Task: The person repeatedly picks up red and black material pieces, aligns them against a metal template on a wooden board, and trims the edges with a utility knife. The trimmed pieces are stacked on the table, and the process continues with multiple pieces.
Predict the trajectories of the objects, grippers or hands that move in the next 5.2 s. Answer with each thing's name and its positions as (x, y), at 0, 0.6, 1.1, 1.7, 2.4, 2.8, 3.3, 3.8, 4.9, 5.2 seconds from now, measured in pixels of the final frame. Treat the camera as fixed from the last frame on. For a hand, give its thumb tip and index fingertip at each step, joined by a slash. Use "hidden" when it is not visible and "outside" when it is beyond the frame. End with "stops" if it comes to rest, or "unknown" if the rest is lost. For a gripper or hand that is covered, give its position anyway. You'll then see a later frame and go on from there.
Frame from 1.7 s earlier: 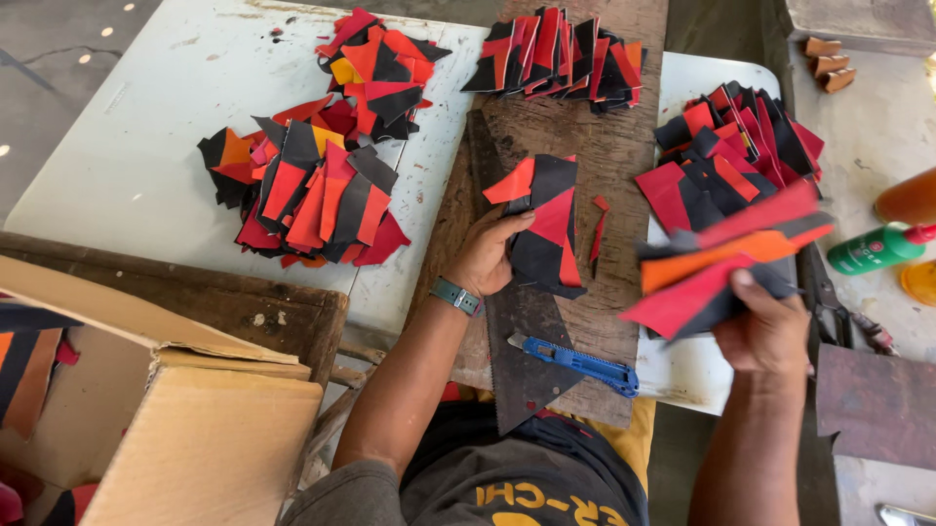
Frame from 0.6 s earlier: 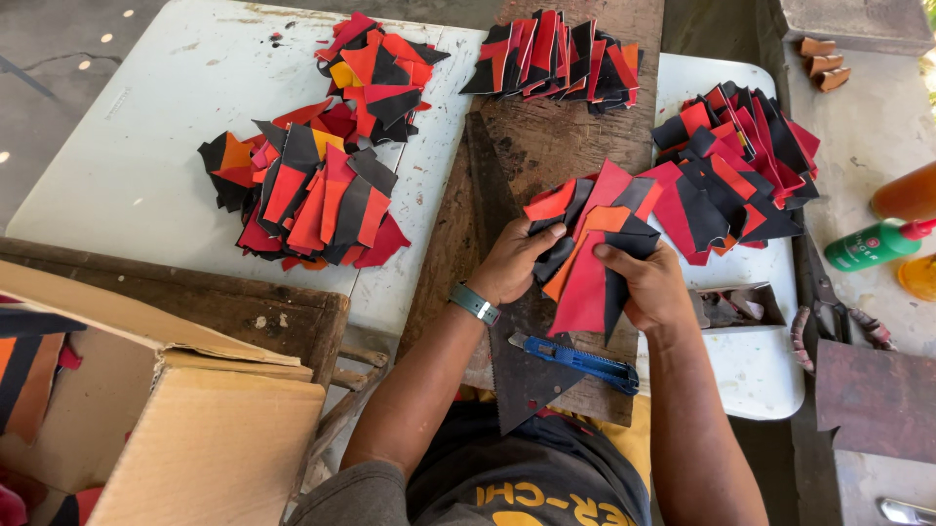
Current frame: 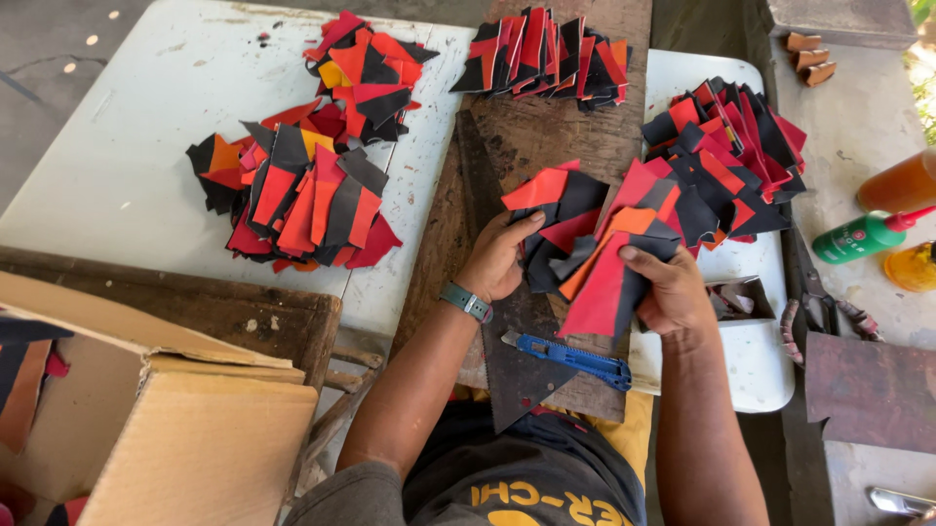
stack of red, black and orange leather pieces: (554, 222) (558, 231) (540, 221) (541, 231) (568, 234) (543, 220) (553, 227) (572, 187) (558, 172) (549, 169)
fanned bunch of red and black leather pieces: (620, 251) (604, 259) (684, 270) (641, 272) (608, 258) (744, 278) (635, 319) (581, 330) (622, 255) (693, 256)
left hand: (535, 215)/(548, 206) (555, 241)/(562, 219) (507, 202)/(533, 198) (510, 208)/(537, 204) (549, 220)/(569, 216) (499, 186)/(536, 186) (526, 200)/(549, 192) (532, 157)/(553, 152) (521, 161)/(550, 154) (506, 148)/(542, 139)
right hand: (630, 250)/(628, 234) (608, 259)/(614, 236) (695, 264)/(691, 238) (646, 265)/(649, 240) (616, 251)/(618, 233) (776, 274)/(775, 241) (636, 315)/(637, 282) (579, 330)/(566, 262) (620, 255)/(628, 239) (698, 246)/(691, 228)

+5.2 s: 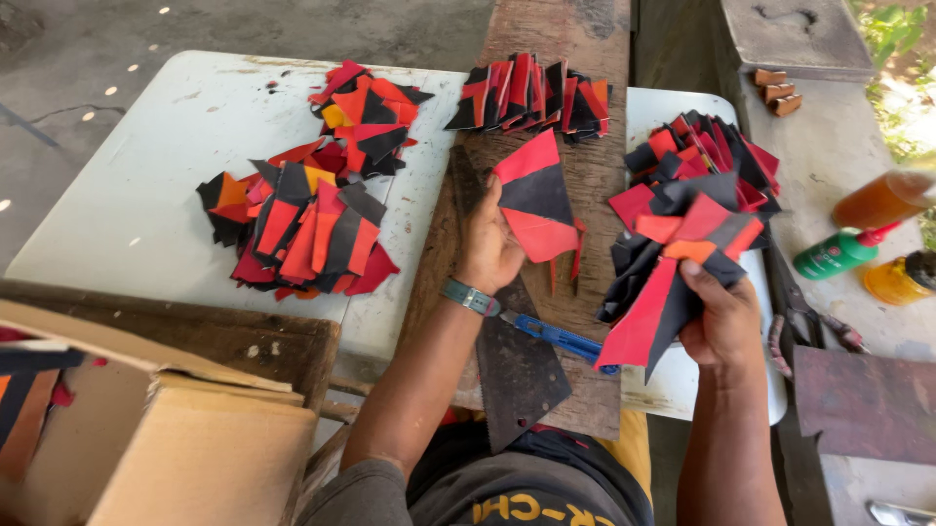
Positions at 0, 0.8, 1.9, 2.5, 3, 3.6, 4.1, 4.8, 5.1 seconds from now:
stack of red, black and orange leather pieces: (537, 197) (552, 268) (577, 257) (590, 246) (556, 251) (566, 250) (554, 244) (558, 253) (558, 252)
fanned bunch of red and black leather pieces: (677, 275) hidden hidden hidden (653, 247) (670, 286) (737, 285) (657, 286) (621, 275)
left hand: (496, 178)/(530, 170) (563, 268)/(588, 234) (567, 232)/(569, 186) (560, 253)/(584, 252) (529, 253)/(569, 247) (545, 260)/(558, 245) (522, 235)/(555, 234) (538, 247)/(550, 228) (549, 250)/(559, 230)
right hand: (680, 265)/(673, 249) (599, 278)/(611, 243) (631, 291)/(608, 260) (584, 268)/(614, 240) (644, 269)/(663, 270) (660, 286)/(665, 264) (728, 285)/(735, 262) (647, 292)/(653, 267) (618, 272)/(615, 254)

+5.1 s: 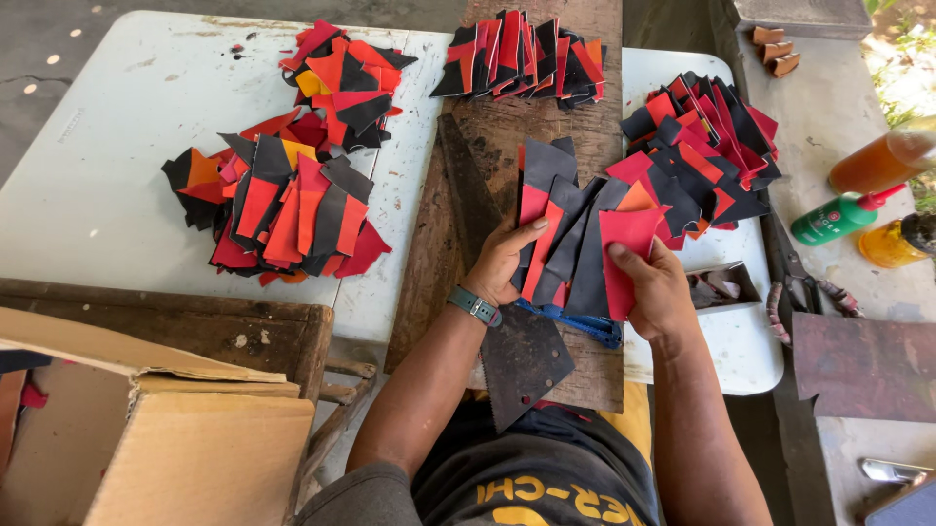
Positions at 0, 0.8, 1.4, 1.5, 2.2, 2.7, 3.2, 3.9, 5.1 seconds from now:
stack of red, black and orange leather pieces: (553, 224) (595, 280) (559, 225) (536, 230) (458, 219) (450, 221) (376, 202) (392, 206) (452, 215)
blue utility knife: (573, 323) (573, 323) (573, 323) (573, 323) (573, 323) (573, 323) (561, 311) (582, 288) (565, 283)
dark tapered saw blade: (512, 314) (512, 314) (512, 314) (512, 314) (512, 314) (498, 313) (499, 282) (511, 261) (506, 274)
left hand: (544, 222)/(554, 200) (596, 267)/(601, 240) (550, 218)/(548, 196) (525, 219)/(523, 198) (441, 211)/(432, 181) (431, 211)/(412, 186) (358, 184)/(327, 163) (382, 184)/(355, 158) (443, 207)/(422, 175)
right hand: (615, 243)/(612, 224) (619, 283)/(631, 253) (585, 271)/(580, 242) (587, 289)/(589, 252) (591, 312)/(580, 293) (520, 422)/(514, 319) (537, 391)/(500, 331) (575, 353)/(530, 302) (558, 342)/(511, 306)

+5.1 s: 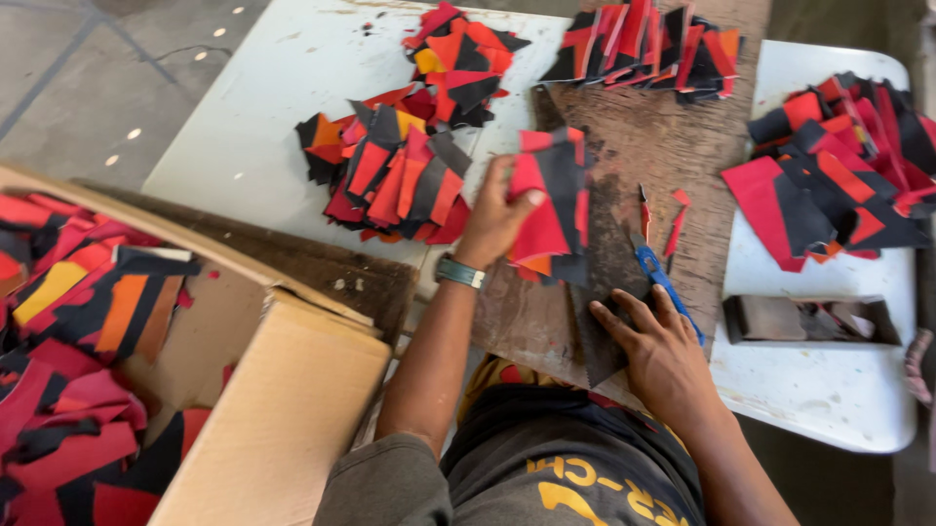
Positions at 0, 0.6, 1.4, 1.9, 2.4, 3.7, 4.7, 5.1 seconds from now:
stack of red, black and orange leather pieces: (550, 202) (527, 199) (516, 194) (448, 189) (461, 197) stops
red and black leather piece: hidden hidden hidden hidden hidden (624, 231) (615, 243) (577, 221)
red and black leather piece: (772, 209) (772, 209) (772, 209) (772, 209) (768, 204) (694, 235) (687, 245) (718, 225)
blue utility knife: (663, 285) (665, 282) (656, 274) (670, 305) stops
left hand: (541, 193)/(526, 159) (528, 198)/(516, 160) (507, 191)/(491, 158) (456, 190)/(440, 163) (466, 197)/(446, 179) (619, 252)/(624, 229) (589, 219)/(613, 222) (556, 208)/(567, 214)
right hand: (639, 348)/(595, 302) (632, 346)/(591, 299) (623, 349)/(579, 295) (743, 248)/(775, 195) (783, 232)/(807, 212) (691, 275)/(692, 245) (679, 284)/(683, 256) (710, 259)/(717, 228)

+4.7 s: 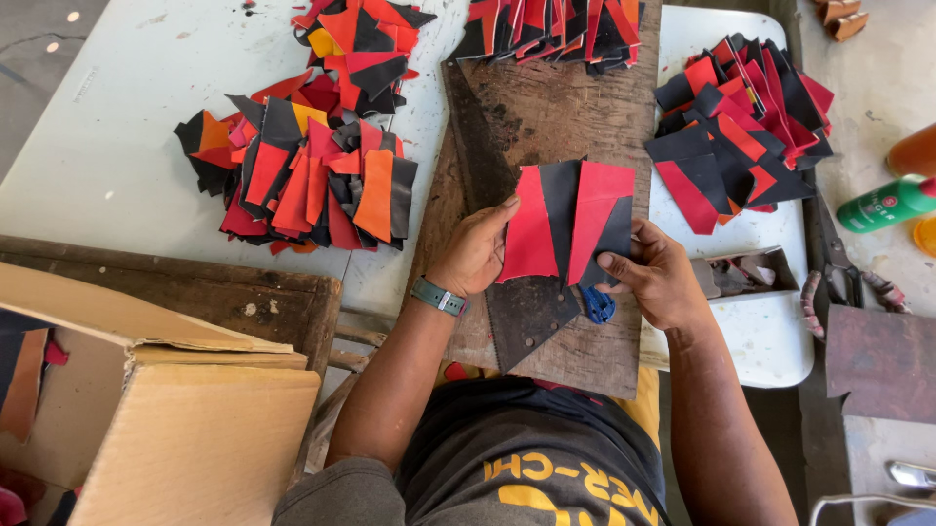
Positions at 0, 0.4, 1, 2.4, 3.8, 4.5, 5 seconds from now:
red and black leather piece: (538, 222) (498, 203) (575, 222) (618, 263) (597, 260) (522, 189) (552, 174)
red and black leather piece: (601, 222) (628, 198) (661, 183) (661, 183) (661, 183) (626, 190) (629, 161)
rectangular brown metal template: (883, 365) (883, 365) (883, 365) (734, 267) (700, 262) (751, 290) (751, 290)
left hand: (510, 200)/(534, 201) (476, 192)/(488, 197) (543, 207)/(555, 208) (632, 239)/(654, 239) (615, 229)/(635, 227) (532, 199)/(530, 174) (559, 183)/(559, 148)
right hand: (602, 256)/(603, 228) (627, 227)/(631, 196) (794, 301)/(848, 253) (701, 242)/(744, 210) (695, 237)/(726, 203) (618, 211)/(650, 161) (644, 175)/(636, 166)

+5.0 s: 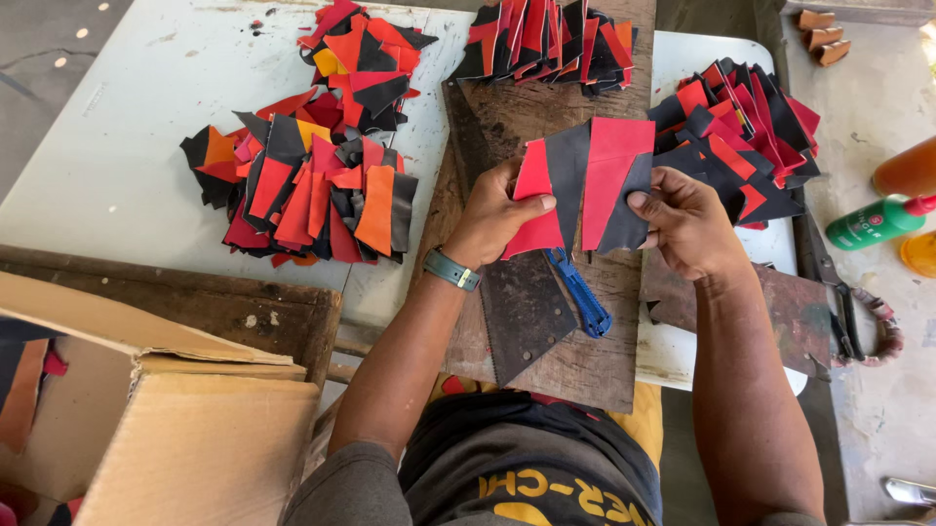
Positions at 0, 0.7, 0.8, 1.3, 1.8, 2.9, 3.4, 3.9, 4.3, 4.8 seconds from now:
red and black leather piece: (546, 193) (545, 192) (548, 194) (564, 212) (561, 215) (588, 182) (634, 36) (639, 58) (632, 45) (632, 45)
red and black leather piece: (617, 184) (610, 190) (606, 196) (599, 216) (597, 194) (630, 151) (672, 32) (661, 53) hidden hidden
left hand: (552, 202)/(553, 168) (553, 202)/(553, 172) (560, 204)/(562, 178) (573, 210)/(570, 194) (558, 207)/(547, 200) (569, 202)/(562, 197) (629, 50)/(620, 34) (634, 51)/(629, 10) (656, 115)/(645, 89) (404, 223)/(371, 183)
right hand: (635, 195)/(627, 186) (622, 205)/(613, 190) (610, 209)/(600, 190) (589, 218)/(588, 184) (584, 218)/(591, 185) (596, 207)/(628, 151) (652, 223)/(696, 177) (683, 279)/(686, 254) (699, 225)/(702, 207) (581, 263)/(579, 241)

